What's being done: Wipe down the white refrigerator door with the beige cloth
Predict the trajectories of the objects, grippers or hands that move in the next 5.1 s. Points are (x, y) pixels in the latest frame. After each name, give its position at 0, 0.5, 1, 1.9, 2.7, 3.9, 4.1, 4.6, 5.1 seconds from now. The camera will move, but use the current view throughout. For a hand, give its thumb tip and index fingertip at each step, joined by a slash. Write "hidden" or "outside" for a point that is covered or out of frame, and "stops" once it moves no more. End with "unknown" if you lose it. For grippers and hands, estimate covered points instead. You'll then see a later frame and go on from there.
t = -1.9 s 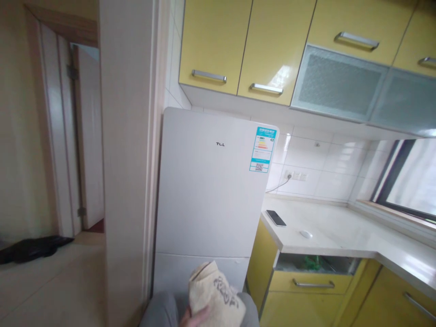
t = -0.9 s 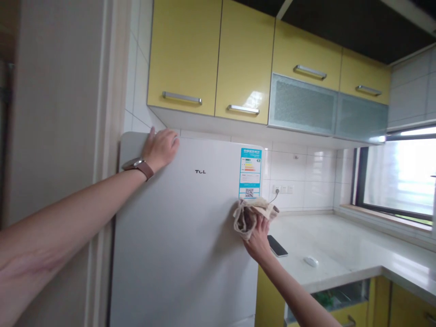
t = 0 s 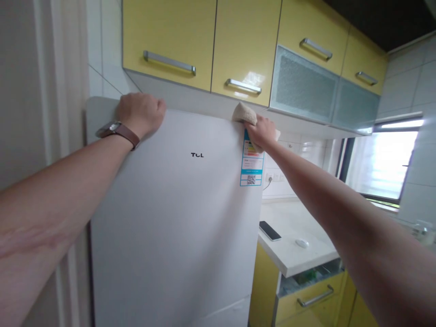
left hand: (161, 100)/(151, 109) (162, 98)/(150, 108) (162, 100)/(151, 108) (163, 99)/(155, 107) (162, 102)/(156, 107) (166, 103)/(162, 104) (163, 102)/(158, 105) (164, 105)/(157, 113) (190, 106)/(178, 112)

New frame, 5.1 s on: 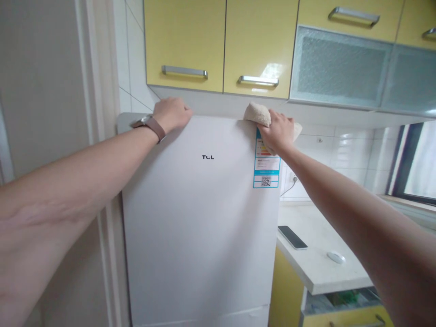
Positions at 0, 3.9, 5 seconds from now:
beige patterned cloth: (267, 120) (266, 118) (256, 252)
right hand: (259, 121)/(263, 122) (261, 124)/(270, 105) (265, 267)/(252, 266)

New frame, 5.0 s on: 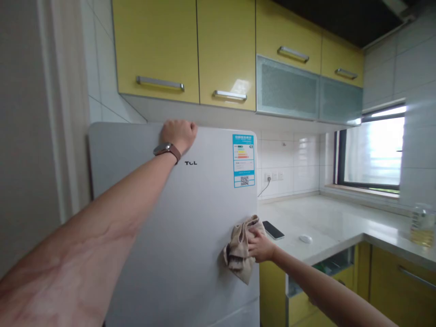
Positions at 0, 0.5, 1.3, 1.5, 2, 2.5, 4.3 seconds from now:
beige patterned cloth: (243, 247) (243, 129) (239, 127) (239, 127) (239, 127) (239, 127) (243, 141)
right hand: (252, 259)/(240, 260) (233, 138)/(235, 128) (232, 128)/(235, 127) (232, 129)/(235, 126) (233, 128)/(236, 126) (233, 128)/(236, 126) (236, 158)/(236, 140)

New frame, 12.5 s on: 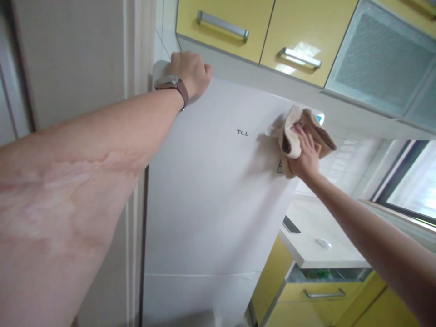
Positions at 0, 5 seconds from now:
beige patterned cloth: (304, 138) (237, 118)
right hand: (288, 150)/(290, 131) (216, 138)/(215, 115)

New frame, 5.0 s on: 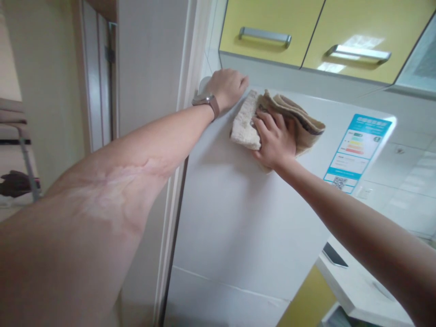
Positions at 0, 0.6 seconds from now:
beige patterned cloth: (276, 124) (260, 154)
right hand: (251, 144)/(252, 121) (241, 174)/(240, 152)

